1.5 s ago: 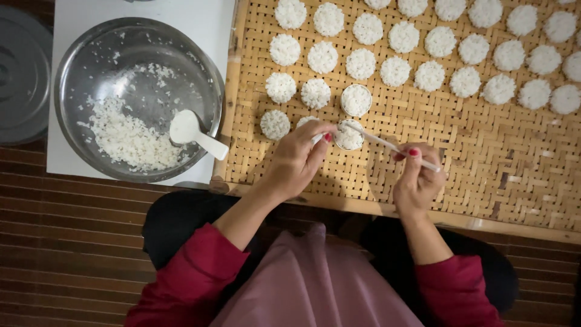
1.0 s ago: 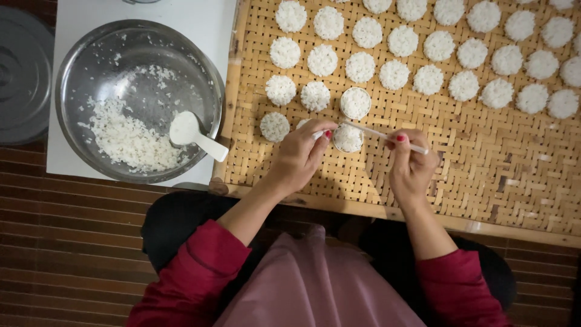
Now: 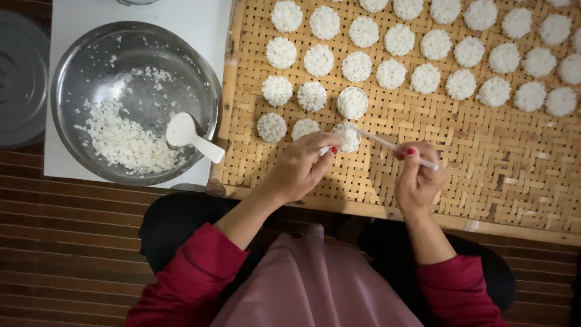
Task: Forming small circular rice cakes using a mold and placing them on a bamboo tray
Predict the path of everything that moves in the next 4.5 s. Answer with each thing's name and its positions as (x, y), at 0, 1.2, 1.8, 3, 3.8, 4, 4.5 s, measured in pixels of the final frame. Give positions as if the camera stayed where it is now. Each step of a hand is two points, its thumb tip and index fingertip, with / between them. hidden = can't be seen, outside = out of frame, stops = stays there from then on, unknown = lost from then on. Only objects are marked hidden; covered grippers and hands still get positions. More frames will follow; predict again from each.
white chopstick: (392, 146) (399, 160) (400, 156) (406, 157) (395, 155) (402, 151) (409, 150)
right hand: (417, 145)/(401, 150) (423, 149)/(404, 155) (428, 150)/(409, 155) (437, 148)/(416, 155) (423, 145)/(403, 153) (433, 145)/(412, 152) (439, 144)/(419, 147)

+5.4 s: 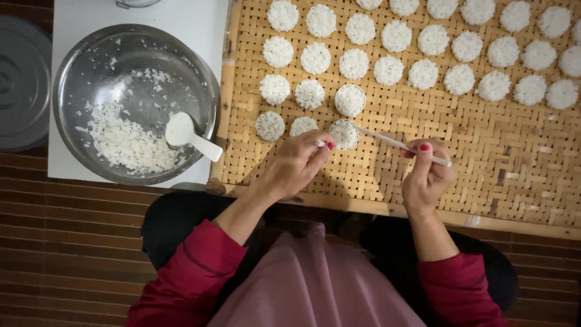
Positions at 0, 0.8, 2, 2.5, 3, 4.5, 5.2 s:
white chopstick: (402, 145) (394, 143) (387, 151) (391, 149) (397, 149) (388, 142) (389, 146)
right hand: (429, 142)/(410, 147) (419, 142)/(403, 147) (412, 145)/(396, 151) (421, 143)/(404, 149) (425, 141)/(406, 148) (415, 138)/(398, 143) (412, 141)/(396, 146)

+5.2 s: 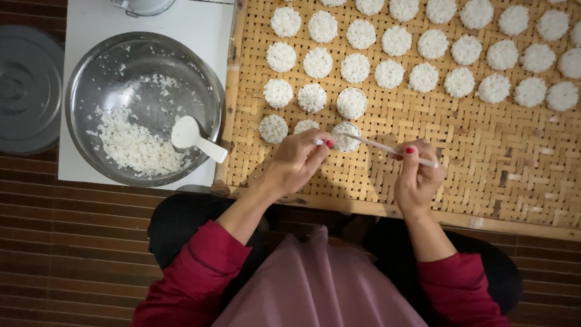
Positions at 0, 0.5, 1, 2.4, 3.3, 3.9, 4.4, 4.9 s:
white chopstick: (321, 142) (322, 141) (311, 131) (318, 156) (303, 137) stops
white chopstick: (389, 149) (394, 143) (397, 145) (386, 168) (410, 100) (417, 97) stops
left hand: (328, 144)/(334, 146) (329, 141)/(335, 145) (312, 127)/(325, 135) (334, 157)/(328, 162) (316, 121)/(321, 131) (315, 120)/(316, 140) (315, 117)/(320, 127) (317, 119)/(323, 122)
right hand: (412, 144)/(396, 149) (414, 141)/(399, 145) (421, 142)/(403, 147) (402, 150)/(389, 166) (441, 82)/(423, 96) (451, 86)/(432, 95) (456, 88)/(436, 95) (454, 93)/(434, 96)

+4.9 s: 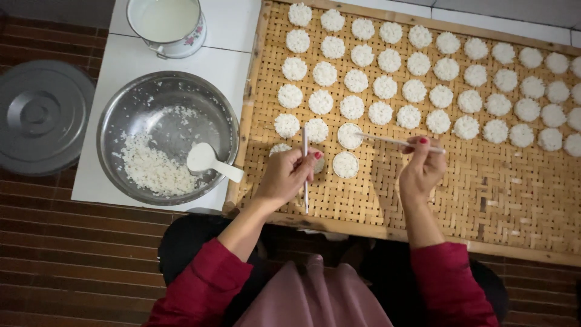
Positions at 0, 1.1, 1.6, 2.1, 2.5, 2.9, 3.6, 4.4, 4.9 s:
white chopstick: (306, 169) (256, 146) (255, 148) (254, 146) (253, 146) (253, 146) (253, 147) (254, 148) (263, 149)
white chopstick: (400, 143) (275, 143) (274, 144) (275, 143) (274, 142) (275, 143) (274, 144) (275, 145) (281, 145)
thin ring mold: (350, 136) (349, 131) (347, 130) (350, 130) (350, 129) (350, 129) (349, 130) (377, 129) (371, 154)
left hand: (318, 155)/(322, 158) (244, 114)/(258, 118) (244, 117)/(258, 119) (244, 115)/(257, 118) (243, 115)/(257, 119) (244, 116)/(258, 120) (243, 116)/(258, 120) (244, 117)/(258, 120) (253, 118)/(267, 122)
right hand: (427, 137)/(412, 139) (340, 147)/(359, 116) (338, 143)/(360, 113) (340, 141)/(357, 126) (340, 139)/(352, 123) (341, 138)/(346, 124) (342, 138)/(349, 123) (372, 131)/(382, 132) (362, 163)/(382, 149)

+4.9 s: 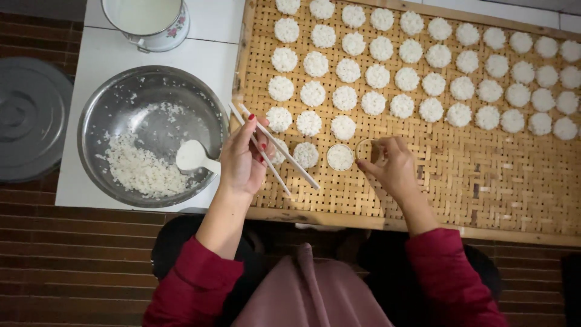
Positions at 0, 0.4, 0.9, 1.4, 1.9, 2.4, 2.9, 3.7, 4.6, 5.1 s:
white chopstick: (260, 150) (264, 153) (305, 178) (302, 173) (303, 170) (300, 171) (297, 171) (297, 170) (276, 189) (49, 184)
white chopstick: (279, 145) (282, 150) (324, 179) (382, 154) (378, 151) (393, 163) (391, 162) (384, 154) (294, 158) (46, 192)
thin ring mold: (369, 152) (370, 134) (368, 126) stops
white plastic rice paddle: (199, 159) (199, 159) (199, 159) (199, 159) (199, 159) (199, 159) (199, 159) (199, 159) (199, 159) (202, 141)
left hand: (249, 118)/(263, 122) (256, 122)/(269, 126) (304, 145)/(314, 153) (300, 141)/(312, 146) (299, 139)/(311, 144) (297, 140)/(310, 143) (293, 141)/(307, 144) (292, 140)/(305, 144) (286, 134)/(299, 154) (41, 169)/(55, 169)
right hand: (360, 161)/(379, 146) (363, 142)/(378, 133) (329, 201)/(328, 190) (388, 159)/(379, 150) (382, 159)/(374, 150) (404, 159)/(389, 165) (405, 159)/(389, 164) (399, 158)/(382, 158) (310, 181)/(306, 174) (218, 146)/(218, 139)

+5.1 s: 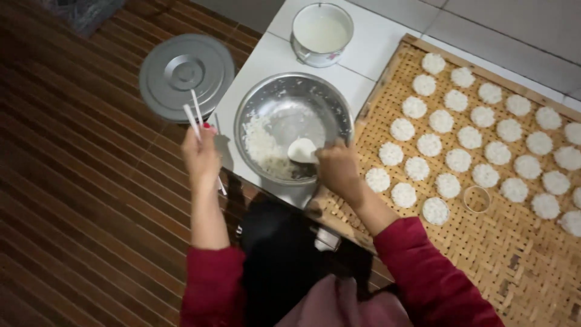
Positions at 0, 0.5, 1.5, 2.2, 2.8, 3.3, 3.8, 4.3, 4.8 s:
white chopstick: (208, 143) (226, 158) (232, 152) (229, 159) (227, 161) (286, 141) (370, 162) (371, 153) (366, 154)
white chopstick: (203, 147) (228, 160) (236, 156) (233, 161) (228, 164) (287, 145) (370, 166) (371, 159) (367, 159)
white plastic rice paddle: (310, 153) (275, 131) (277, 138) (281, 152) (319, 146) (473, 191) (476, 189) (481, 190) (498, 190)
left hand: (210, 130)/(216, 133) (239, 143)/(234, 133) (244, 135)/(239, 125) (241, 143)/(233, 133) (234, 141)/(231, 138) (293, 127)/(312, 134) (385, 149)/(391, 163) (384, 143)/(387, 156) (378, 142)/(382, 154)
right hand: (320, 162)/(323, 157) (291, 135)/(290, 138) (295, 155)/(288, 140) (297, 165)/(291, 153) (334, 166)/(331, 152) (473, 218)/(483, 206) (482, 212)/(487, 199) (494, 220)/(492, 202) (516, 219)/(508, 203)

